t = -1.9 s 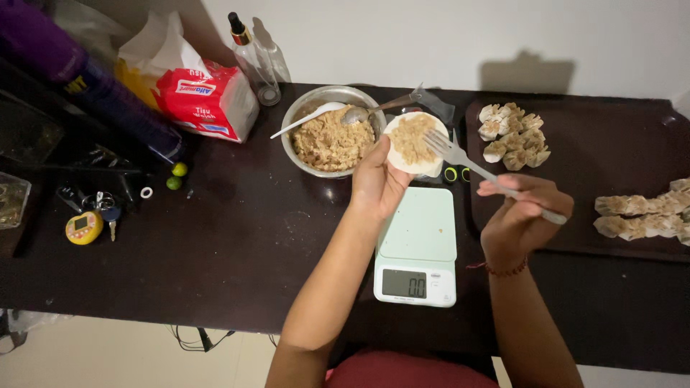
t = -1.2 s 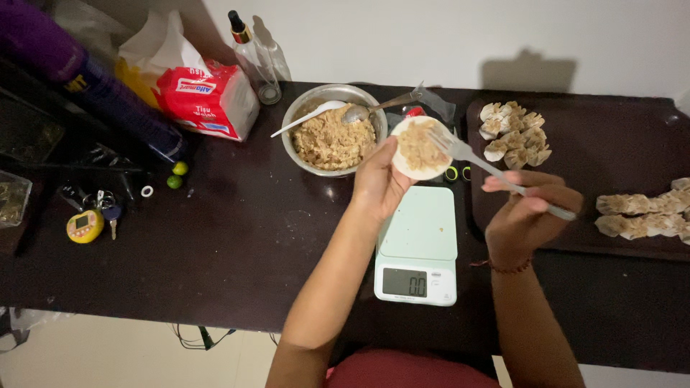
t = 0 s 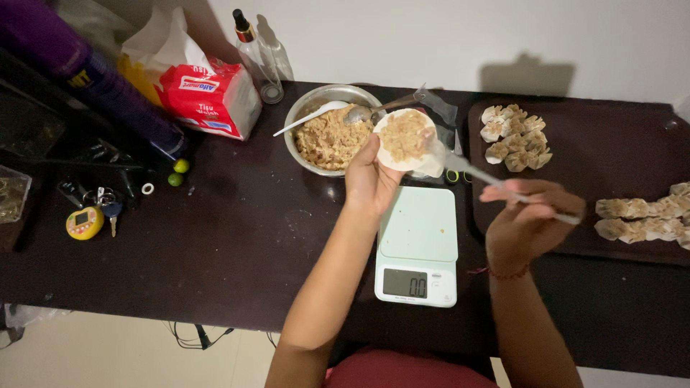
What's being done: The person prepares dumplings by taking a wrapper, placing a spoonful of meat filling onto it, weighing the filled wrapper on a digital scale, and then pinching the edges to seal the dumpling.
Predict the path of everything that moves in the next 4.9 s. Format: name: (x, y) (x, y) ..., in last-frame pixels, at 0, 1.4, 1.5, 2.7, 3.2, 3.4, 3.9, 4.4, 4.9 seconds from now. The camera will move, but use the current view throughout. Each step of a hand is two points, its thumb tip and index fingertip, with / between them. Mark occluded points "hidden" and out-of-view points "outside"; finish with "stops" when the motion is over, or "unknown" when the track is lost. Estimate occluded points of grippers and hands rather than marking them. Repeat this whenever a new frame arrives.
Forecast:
round dumpling wrapper with meat filling: (405, 139) (412, 150) (408, 147) (402, 146) (401, 144) (391, 139) (406, 139) (414, 143) (409, 144)
metal fork: (498, 183) (470, 191) (482, 192) (494, 183) (469, 187) (485, 189) (491, 185) (466, 180) (465, 187)
left hand: (374, 136)/(393, 124) (385, 145)/(395, 139) (382, 144)/(392, 137) (374, 142)/(388, 135) (371, 142)/(384, 135) (362, 140)/(375, 132) (355, 140)/(382, 127) (383, 146)/(396, 136) (380, 146)/(393, 137)
right hand: (552, 202)/(543, 194) (504, 204)/(496, 203) (520, 212)/(507, 206) (535, 195)/(516, 194) (498, 202)/(488, 202) (525, 215)/(505, 206) (524, 207)/(519, 201) (494, 201)/(495, 199) (485, 212)/(486, 201)

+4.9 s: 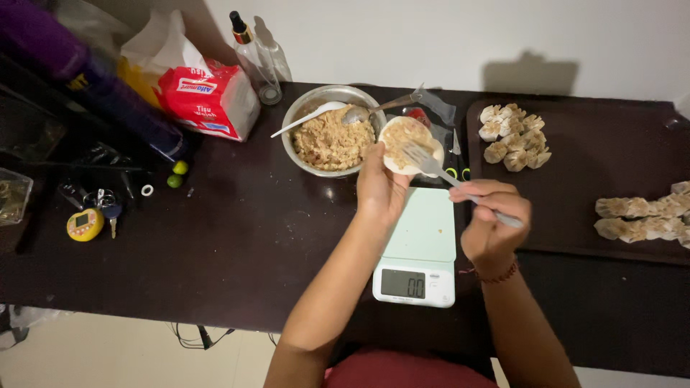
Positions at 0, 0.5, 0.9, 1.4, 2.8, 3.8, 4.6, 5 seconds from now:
round dumpling wrapper with meat filling: (406, 144) (396, 141) (402, 143) (389, 136) (410, 153) (420, 164) (409, 169) (405, 174)
metal fork: (461, 186) (480, 188) (481, 181) (492, 185) (454, 189) (488, 174) (502, 173) (504, 173)
left hand: (378, 147)/(391, 138) (369, 142)/(382, 132) (370, 141)/(386, 131) (360, 141)/(373, 127) (380, 148)/(393, 141) (394, 151)/(411, 146) (386, 146)/(389, 153) (386, 148)/(386, 154)
right hand: (481, 212)/(483, 201) (509, 212)/(503, 200) (516, 205)/(502, 196) (530, 209)/(530, 199) (482, 202)/(472, 199) (533, 190)/(522, 182) (557, 181)/(548, 178) (557, 172)/(546, 170)

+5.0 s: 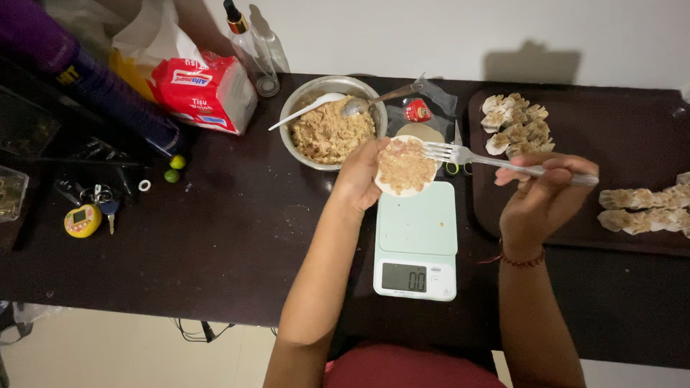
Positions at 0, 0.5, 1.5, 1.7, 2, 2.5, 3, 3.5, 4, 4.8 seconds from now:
round dumpling wrapper with meat filling: (405, 166) (398, 172) (403, 149) (394, 145) (393, 141) (388, 141) (377, 134) (379, 134) (384, 137) (378, 138)
metal fork: (508, 165) (503, 167) (469, 186) (453, 189) (450, 188) (459, 185) (475, 189) (469, 191) (468, 193) (455, 197)
left hand: (386, 139)/(386, 146) (386, 143)/(391, 152) (376, 136)/(389, 133) (367, 135)/(383, 130) (362, 135)/(380, 128) (356, 135)/(373, 129) (345, 132)/(360, 122) (348, 132)/(362, 120) (352, 136)/(367, 124) (348, 141)/(360, 127)
right hand: (563, 163)/(551, 162) (551, 164)/(546, 162) (505, 207)/(494, 194) (481, 215)/(474, 206) (472, 220)/(467, 208) (493, 222)/(483, 206) (515, 232)/(508, 214) (512, 228)/(507, 212) (498, 226)/(493, 211) (480, 219)/(474, 210)

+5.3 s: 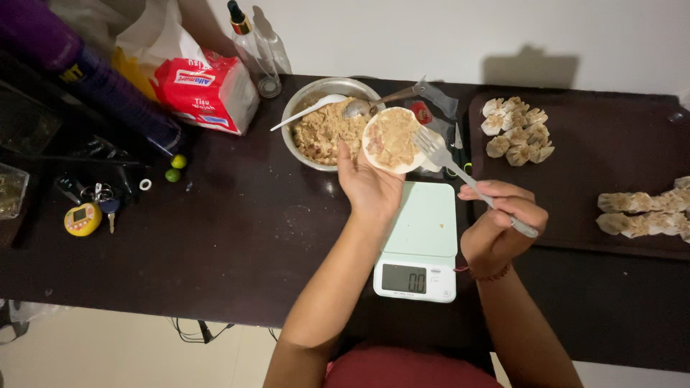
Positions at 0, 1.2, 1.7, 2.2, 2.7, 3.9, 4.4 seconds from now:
metal fork: (475, 185) (475, 185) (480, 181) (484, 179) (489, 176) (469, 182) (460, 187)
left hand: (338, 147)/(371, 124) (365, 138)/(386, 126) (364, 137)/(382, 129) (363, 134)/(385, 130) (364, 140)/(385, 128) (355, 134)/(377, 125) (353, 134)/(371, 122)
right hand: (503, 212)/(497, 204) (515, 210)/(500, 202) (513, 202)/(500, 196) (520, 196)/(507, 196) (524, 196)/(515, 183) (498, 201)/(489, 198) (483, 208)/(480, 204)

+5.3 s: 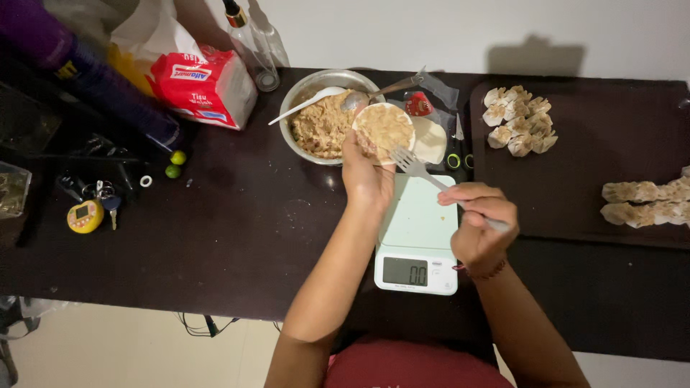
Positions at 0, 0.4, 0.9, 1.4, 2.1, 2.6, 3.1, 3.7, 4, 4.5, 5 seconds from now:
round dumpling wrapper with meat filling: (384, 133) (380, 132) (400, 145) (403, 145) (389, 141) (350, 127) (286, 150) (325, 141) (393, 139) (443, 144) (441, 140)
metal fork: (450, 192) (464, 194) (491, 170) (475, 174) (473, 178) (456, 171) (323, 137) (324, 140) stops
left hand: (348, 131)/(366, 116) (345, 129)/(363, 114) (370, 128)/(390, 128) (370, 130)/(391, 127) (357, 128)/(375, 132) (317, 129)/(334, 118) (248, 160)/(266, 143) (278, 148)/(300, 128) (336, 132)/(374, 114) (391, 125)/(436, 121) (391, 123)/(431, 120)
right hand: (473, 219)/(467, 209) (488, 217)/(484, 209) (529, 192)/(523, 177) (500, 183)/(493, 187) (494, 201)/(492, 191) (487, 189)/(485, 190) (324, 135)/(326, 140) (328, 155)/(329, 159) (414, 164)/(423, 144) (453, 170)/(477, 157) (448, 164)/(461, 159)

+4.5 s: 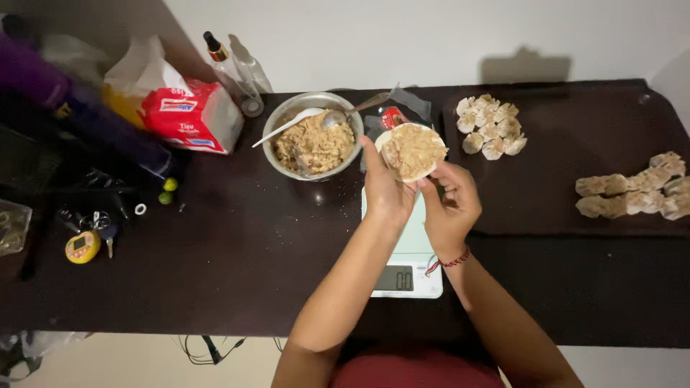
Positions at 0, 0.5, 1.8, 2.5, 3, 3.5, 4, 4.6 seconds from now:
round dumpling wrapper with meat filling: (413, 152) (410, 148) (402, 126) (398, 133) (400, 132) (396, 134) (399, 138) (398, 140)
left hand: (364, 137)/(407, 131) (364, 135)/(403, 130) (359, 114)/(397, 112) (353, 116)/(392, 113) (357, 113)/(396, 113) (342, 123)/(395, 105) (354, 121)/(404, 110) (359, 124)/(406, 113)
right hand: (423, 176)/(444, 161) (417, 170)/(427, 165) (413, 141)/(426, 145) (414, 146)/(412, 142) (413, 147)/(412, 147) (409, 154)/(427, 148) (413, 150)/(411, 142) (417, 153)/(427, 148)

